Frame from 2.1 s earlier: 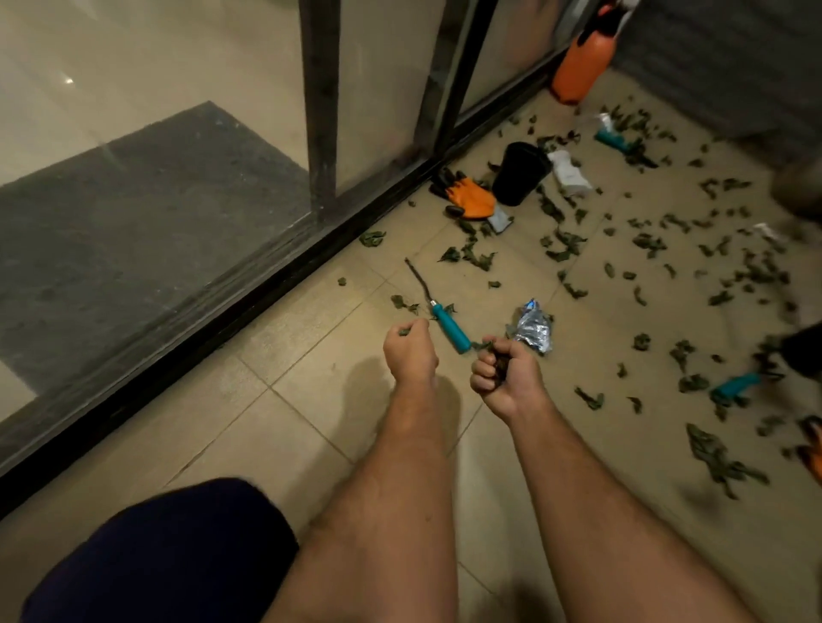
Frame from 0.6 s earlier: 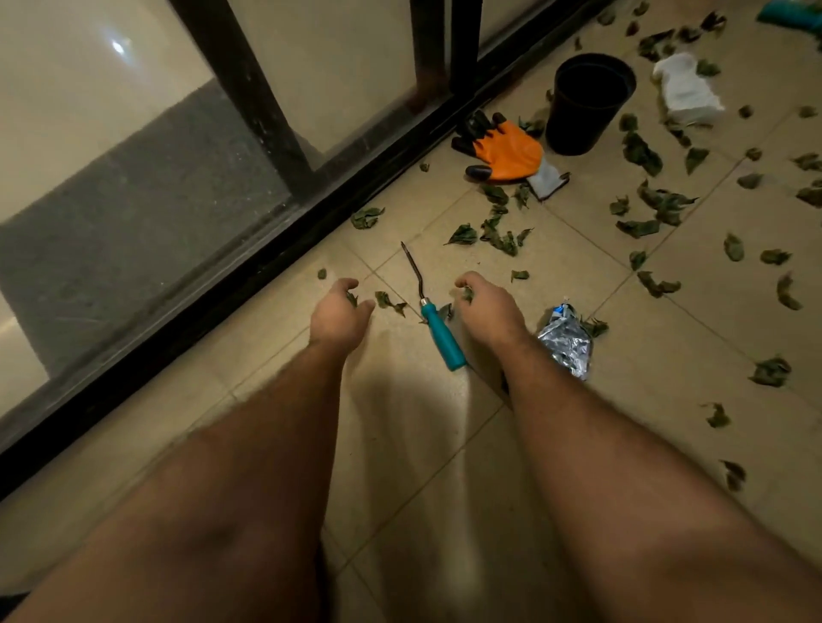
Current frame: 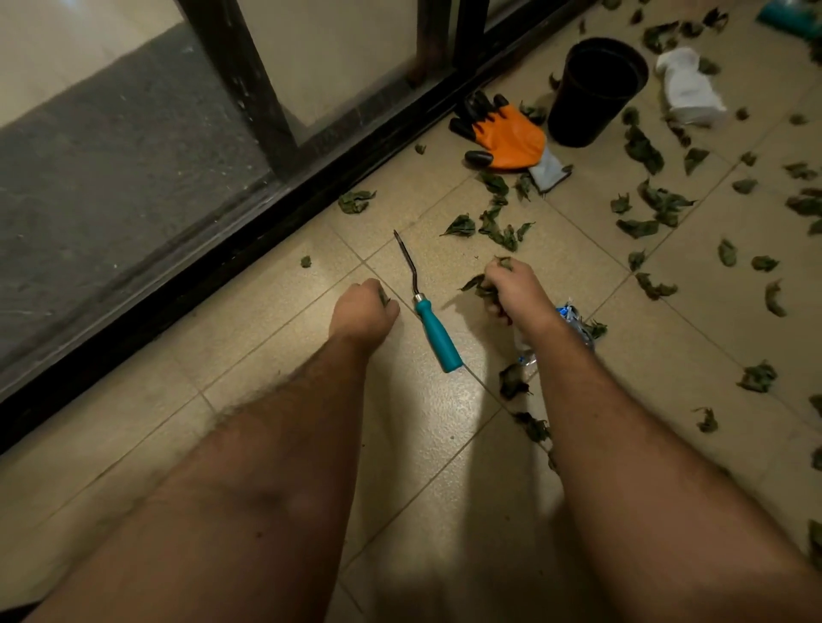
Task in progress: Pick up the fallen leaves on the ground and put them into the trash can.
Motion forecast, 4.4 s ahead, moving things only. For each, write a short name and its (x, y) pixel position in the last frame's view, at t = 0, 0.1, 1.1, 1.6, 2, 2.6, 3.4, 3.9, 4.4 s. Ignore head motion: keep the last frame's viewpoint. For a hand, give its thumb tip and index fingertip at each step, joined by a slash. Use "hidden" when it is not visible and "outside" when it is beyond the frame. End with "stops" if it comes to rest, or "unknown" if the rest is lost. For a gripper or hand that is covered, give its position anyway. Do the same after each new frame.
bunch of dry green leaves: (383, 297) (362, 291) (269, 275) (274, 256) (310, 260) (448, 289) (495, 377) (519, 409) (502, 397)
bunch of dry green leaves: (489, 288) (485, 286) (382, 216) (348, 213) (421, 242) (571, 307) (570, 457) (584, 423) (594, 415)
left hand: (393, 298)/(381, 298) (381, 292)/(370, 299) (283, 267)/(291, 269) (285, 237)/(289, 257) (313, 258)/(304, 258) (469, 280)/(479, 284) (509, 377)/(497, 384) (549, 419)/(528, 420) (521, 406)/(508, 414)
right hand: (485, 275)/(484, 279) (480, 273)/(482, 269) (369, 209)/(369, 200) (346, 215)/(356, 206) (419, 217)/(413, 225) (557, 277)/(552, 276) (538, 463)/(559, 461) (571, 430)/(570, 412) (590, 416)/(590, 416)

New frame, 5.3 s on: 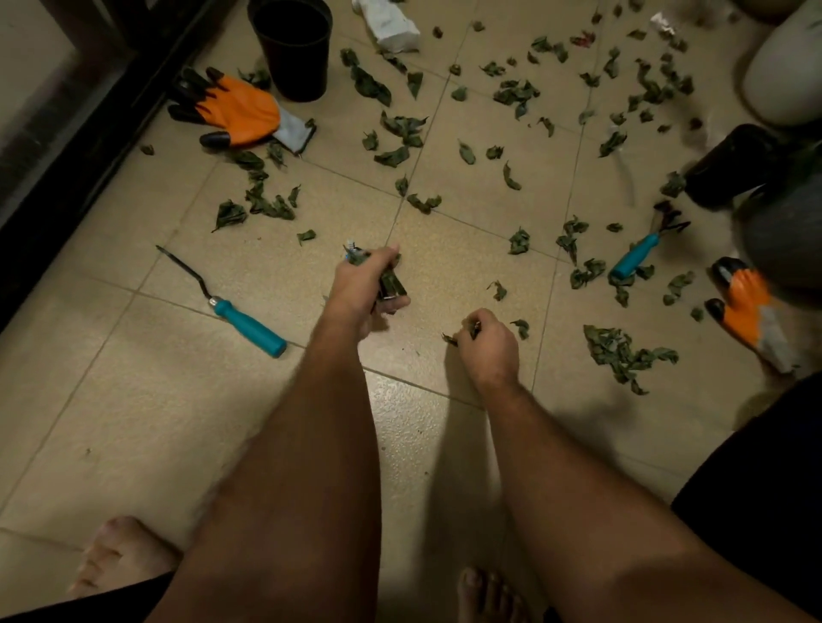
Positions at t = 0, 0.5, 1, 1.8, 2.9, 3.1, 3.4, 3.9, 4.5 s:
crumpled silver foil wrapper: (356, 256) (356, 256) (362, 284) (340, 196) stops
bunch of dry green leaves: (388, 283) (307, 266) (281, 295) (338, 317) (290, 271) (255, 253) (49, 97) hidden hidden
bunch of dry green leaves: (471, 329) (450, 305) (404, 286) (397, 259) (396, 296) (384, 281) (429, 69) hidden hidden
left hand: (397, 247)/(394, 261) (310, 235)/(303, 246) (300, 281)/(299, 287) (337, 316)/(327, 319) (294, 202)/(285, 221) (223, 77)/(198, 108) unknown
right hand: (465, 330)/(467, 327) (434, 307)/(438, 310) (379, 293)/(386, 293) (371, 268)/(392, 261) (377, 241)/(379, 244) (347, 158)/(352, 155) unknown

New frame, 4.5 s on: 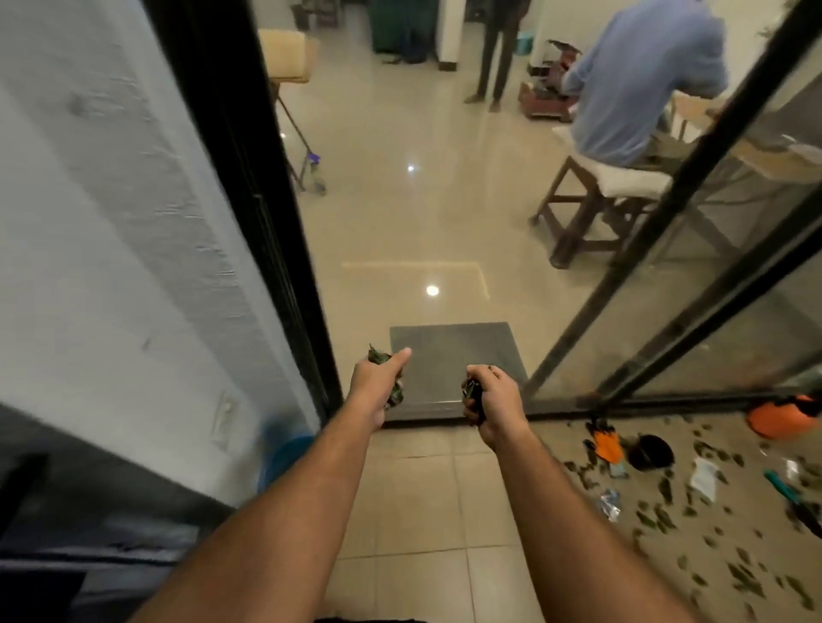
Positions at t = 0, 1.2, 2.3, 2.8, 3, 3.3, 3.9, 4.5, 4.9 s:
bunch of dry green leaves: (389, 379) (297, 489) (299, 490) (299, 490) (299, 490) (299, 490) (299, 490) hidden hidden
bunch of dry green leaves: (473, 397) (340, 461) (306, 482) (306, 482) (306, 482) (306, 482) (306, 482) hidden hidden
left hand: (410, 351)/(402, 362) (278, 439)/(277, 464) (303, 466)/(308, 468) (352, 531)/(348, 528) (343, 536)/(340, 533) (341, 529)/(342, 526) (290, 474)/(285, 468) (390, 421)/(373, 385) (600, 469)/(590, 409)
right hand: (468, 374)/(471, 378) (307, 433)/(309, 439) (329, 445)/(329, 451) (361, 513)/(365, 512) (358, 517)/(367, 519) (367, 513)/(367, 514) (311, 460)/(319, 454) (441, 421)/(471, 414) (650, 500)/(693, 502)

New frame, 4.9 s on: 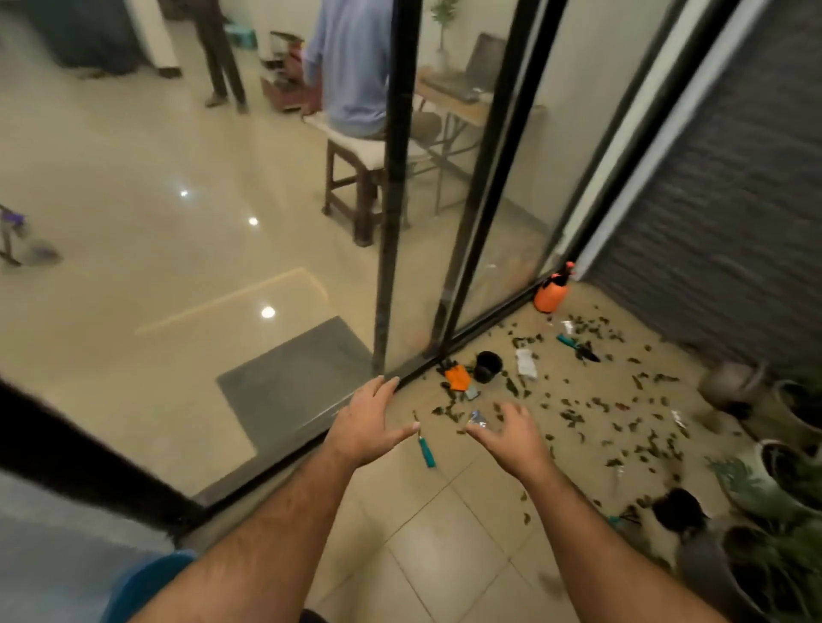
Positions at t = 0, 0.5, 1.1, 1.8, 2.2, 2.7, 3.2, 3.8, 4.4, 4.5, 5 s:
left hand: (420, 422)/(398, 372) (489, 397)/(487, 349) (561, 453)/(557, 417) (650, 452)/(639, 428) (655, 474)/(637, 448) (598, 508)/(595, 494) (569, 541)/(572, 535) (581, 534)/(579, 537) (589, 529)/(585, 542) (589, 531)/(585, 543) (573, 539)/(569, 540)
right hand: (467, 423)/(498, 403) (552, 424)/(577, 420) (629, 553)/(647, 562) (679, 499)/(685, 510) (695, 504)/(695, 509) (621, 529)/(618, 530) (601, 581)/(595, 602) (596, 562)/(596, 565) (598, 544)/(589, 543) (603, 546)/(593, 544) (598, 579)/(595, 575)

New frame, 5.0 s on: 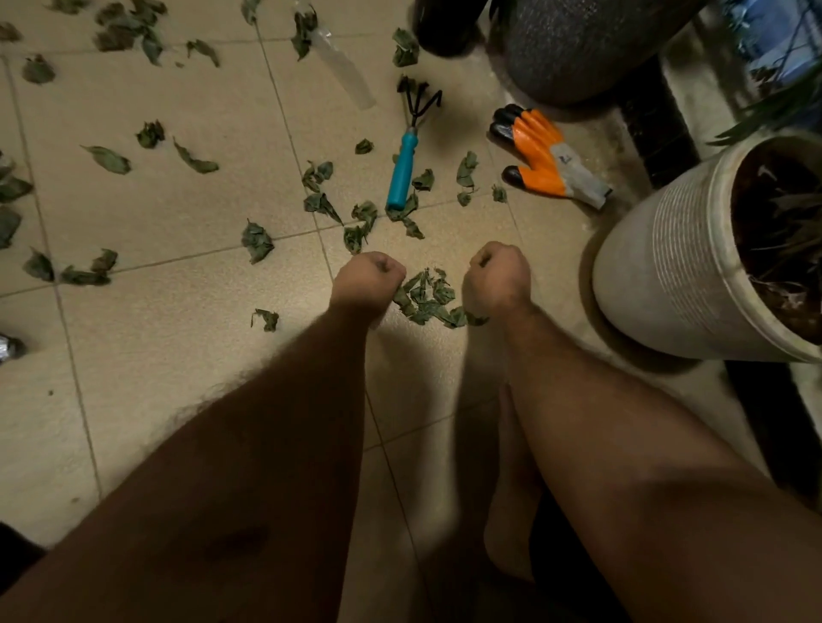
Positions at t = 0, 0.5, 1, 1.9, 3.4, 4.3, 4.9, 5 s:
handful of curled green leaves: (383, 266) (397, 277) (383, 272) (402, 296) (390, 255) (238, 287) (219, 291) (221, 299)
handful of wilted green leaves: (439, 303) (436, 302) (458, 279) (502, 291) (472, 312) (360, 243) (324, 346) (319, 336)
left hand: (403, 269)/(400, 275) (402, 279)/(391, 286) (382, 272)/(386, 281) (395, 307)/(394, 295) (400, 262)/(390, 262) (276, 292)/(238, 292) (221, 294)/(220, 289) (223, 300)/(222, 295)
right hand: (483, 265)/(475, 265) (436, 282)/(449, 291) (475, 270)/(472, 272) (500, 279)/(493, 276) (462, 316)/(458, 320) (341, 251)/(357, 250) (312, 343)/(327, 328) (308, 359)/(319, 340)

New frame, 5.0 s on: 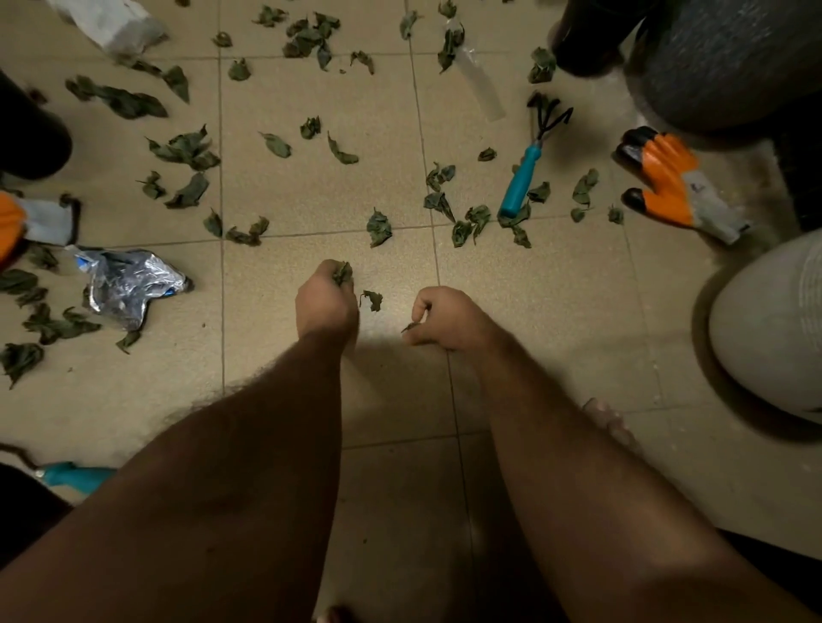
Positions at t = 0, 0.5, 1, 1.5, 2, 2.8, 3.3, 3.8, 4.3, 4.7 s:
handful of curled green leaves: (342, 272) (363, 263) (361, 212) (384, 210) (404, 195) (411, 195) (429, 172) (439, 182) (449, 193) (486, 204)
handful of wilted green leaves: (417, 321) (486, 273) (463, 224) (488, 235) (484, 226) (526, 229) (552, 248) (532, 225) (545, 246) (617, 221)
left hand: (345, 273)/(343, 269) (374, 266)/(367, 271) (387, 210)/(356, 204) (391, 213)/(385, 216) (423, 196)/(399, 176) (422, 195)/(415, 203) (435, 173)/(422, 167) (434, 197)/(442, 175) (465, 179)/(469, 189) (494, 191)/(499, 185)
right hand: (405, 340)/(417, 325) (475, 257)/(469, 256) (453, 230)/(459, 232) (501, 222)/(495, 214) (474, 224)/(479, 229) (505, 225)/(521, 228) (533, 250)/(531, 237) (522, 221)/(532, 208) (538, 237)/(544, 236) (609, 227)/(608, 221)

